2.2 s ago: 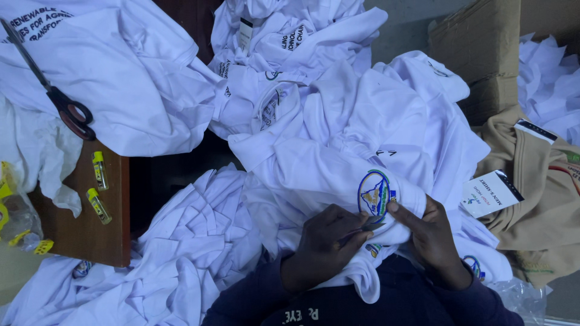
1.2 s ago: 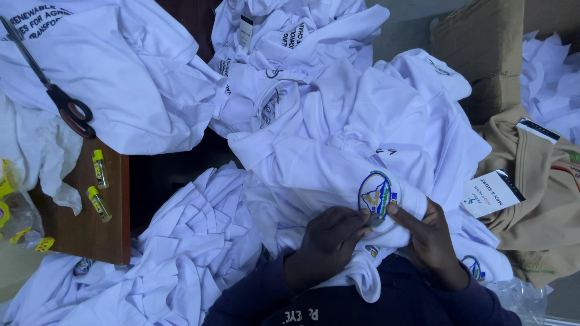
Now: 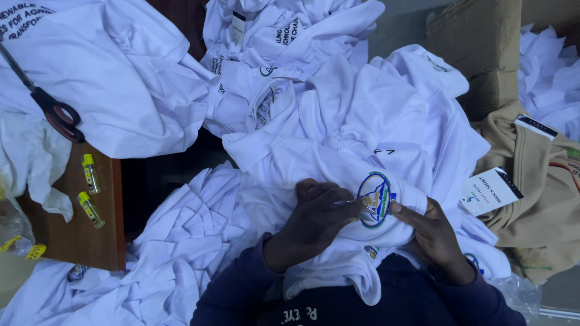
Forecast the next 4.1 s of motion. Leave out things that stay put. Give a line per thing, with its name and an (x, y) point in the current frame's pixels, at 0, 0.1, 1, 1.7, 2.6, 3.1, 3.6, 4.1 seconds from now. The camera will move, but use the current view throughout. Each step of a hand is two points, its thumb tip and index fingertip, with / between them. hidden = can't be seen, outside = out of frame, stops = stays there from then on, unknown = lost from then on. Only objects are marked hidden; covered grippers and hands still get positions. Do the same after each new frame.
white printed polo shirt: (340, 177) (338, 177) (339, 173) (338, 173) (339, 175) (336, 174) (341, 180) (357, 166)
left hand: (352, 215)/(365, 206) (352, 216)/(364, 207) (358, 213)/(365, 208) (361, 208)/(369, 204) (361, 217)/(364, 212) (358, 210)/(362, 204) (329, 215)/(328, 223) (251, 145)/(261, 145)
right hand: (391, 208)/(381, 197) (392, 216)/(386, 201) (390, 222)/(387, 204) (394, 205)/(386, 203) (391, 208)/(380, 200) (390, 210)/(378, 200) (382, 246)/(374, 197) (435, 191)/(452, 179)

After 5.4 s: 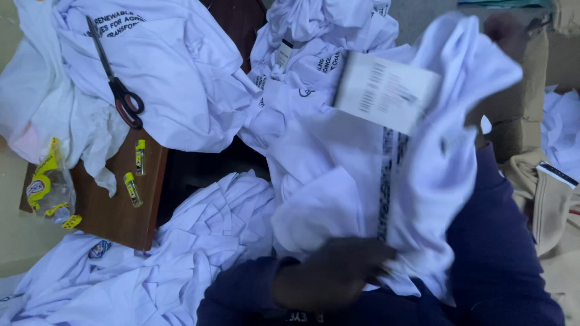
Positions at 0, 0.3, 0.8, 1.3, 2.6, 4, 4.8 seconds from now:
small thread snips: (382, 270) (394, 293) (364, 261) (337, 232) (390, 257) (397, 185) (397, 181)
white printed polo shirt: (399, 168) (403, 188) (378, 191) (380, 173) (384, 179) (385, 171) (384, 168)
left hand: (374, 272)/(387, 258) (394, 295)/(416, 287) (330, 151)/(343, 128) (341, 219)/(371, 213) (394, 254)/(421, 233) (392, 194)/(399, 171) (392, 189)/(402, 167)
right hand: (485, 87)/(499, 12) (530, 138)/(525, 125) (389, 185)/(404, 137) (469, 177)/(485, 165) (430, 172)/(453, 140) (415, 180)/(430, 156) (417, 181)/(430, 158)

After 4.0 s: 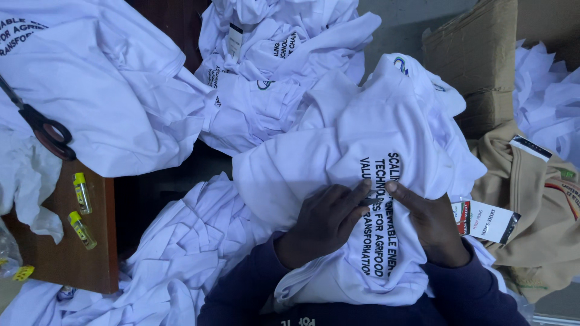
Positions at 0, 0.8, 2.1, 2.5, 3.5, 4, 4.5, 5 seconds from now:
small thread snips: (372, 198) (371, 196) (370, 197) (373, 195) (372, 196) (369, 196) (377, 197) (367, 243)
left hand: (368, 209)/(372, 183) (367, 206)/(374, 180) (367, 204)/(375, 183) (367, 203)/(373, 188) (366, 202)/(373, 188) (362, 204)/(369, 188) (374, 205)/(379, 183) (378, 248)/(397, 233)
right hand: (391, 187)/(405, 154) (393, 187)/(405, 156) (395, 188)/(404, 156) (392, 190)/(399, 158) (391, 192)/(394, 161) (391, 193)/(392, 163) (403, 194)/(397, 168) (397, 215)/(400, 184)

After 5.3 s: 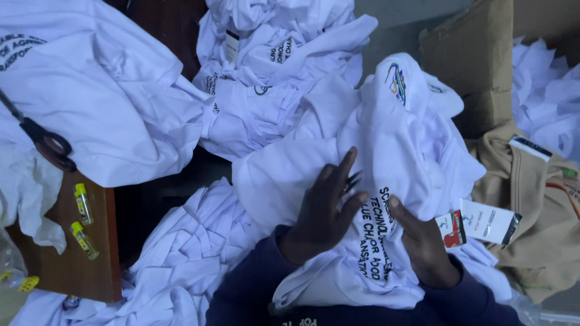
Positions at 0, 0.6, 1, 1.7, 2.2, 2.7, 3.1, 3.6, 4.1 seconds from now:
small thread snips: (351, 182) (373, 205) (371, 203) (329, 198) (224, 186) (129, 174) (351, 266) (308, 296) (301, 280)
white printed polo shirt: (362, 186) (354, 184) (351, 184) (356, 194) (331, 205) (291, 223) outside stops
white printed polo shirt: (250, 114) (250, 114) (250, 114) (250, 114) (239, 115) (195, 133) (289, 164) (311, 186) (314, 181)
left hand: (361, 192)/(354, 152) (370, 214)/(372, 186) (370, 210)/(374, 184) (340, 212)/(349, 187) (246, 120)/(248, 105) (151, 156)/(158, 148) (338, 260)/(361, 248) (298, 290)/(313, 268) (306, 277)/(304, 268)
right hand: (393, 221)/(388, 197) (384, 244)/(389, 210) (383, 239)/(385, 210) (400, 209)/(397, 179) unknown

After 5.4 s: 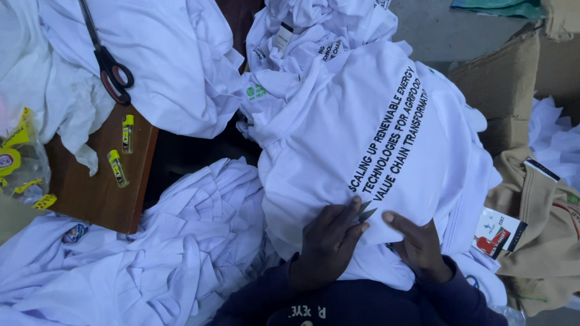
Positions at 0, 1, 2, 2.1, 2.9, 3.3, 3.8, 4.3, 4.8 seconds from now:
small thread snips: (363, 213) (361, 207) (370, 204) (370, 204) (373, 199) (371, 198) (372, 200) (375, 197) (376, 194)
white printed polo shirt: (358, 149) (358, 146) (361, 139) (361, 139) (358, 137) (360, 135) (361, 136) (360, 132) (360, 130)
left hand: (364, 223)/(358, 200) (360, 215)/(360, 197) (359, 207)/(372, 192) (359, 207)/(372, 192) (356, 199)/(376, 193) (358, 200)/(373, 192) (361, 205)/(373, 188) (365, 204)/(376, 184) (367, 200)/(377, 180)
right hand: (387, 232)/(388, 214) (386, 235)/(387, 220) (388, 231)/(391, 215) (388, 231)/(391, 215) (387, 232)/(390, 217) (387, 225)/(391, 203) (386, 218)/(393, 181) (384, 218)/(389, 184) (382, 227)/(386, 206)

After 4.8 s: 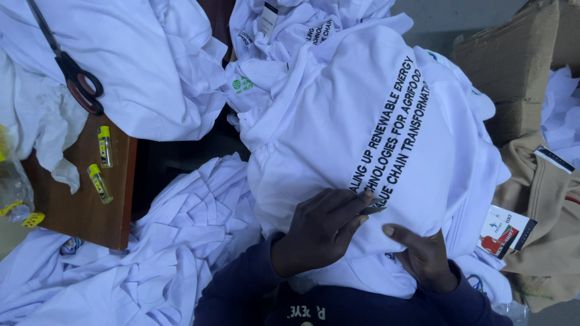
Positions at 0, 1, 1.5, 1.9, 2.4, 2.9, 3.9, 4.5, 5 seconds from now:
small thread snips: (372, 207) (367, 203) (373, 203) (371, 203) (373, 203) (369, 198) (368, 195) (372, 186) (370, 188)
left hand: (362, 214)/(372, 193) (350, 207)/(373, 197) (361, 211)/(372, 190) (360, 211)/(372, 190) (361, 211)/(373, 190) (362, 200)/(374, 192) (365, 199)/(374, 186) (361, 191)/(373, 184) (364, 194)/(372, 183)
right hand: (382, 235)/(385, 214) (382, 234)/(383, 213) (382, 237)/(384, 219) (383, 242)/(383, 229) (381, 231)/(385, 200) (380, 230)/(385, 192) (383, 241)/(383, 219) (381, 236)/(389, 192) (383, 236)/(386, 191)

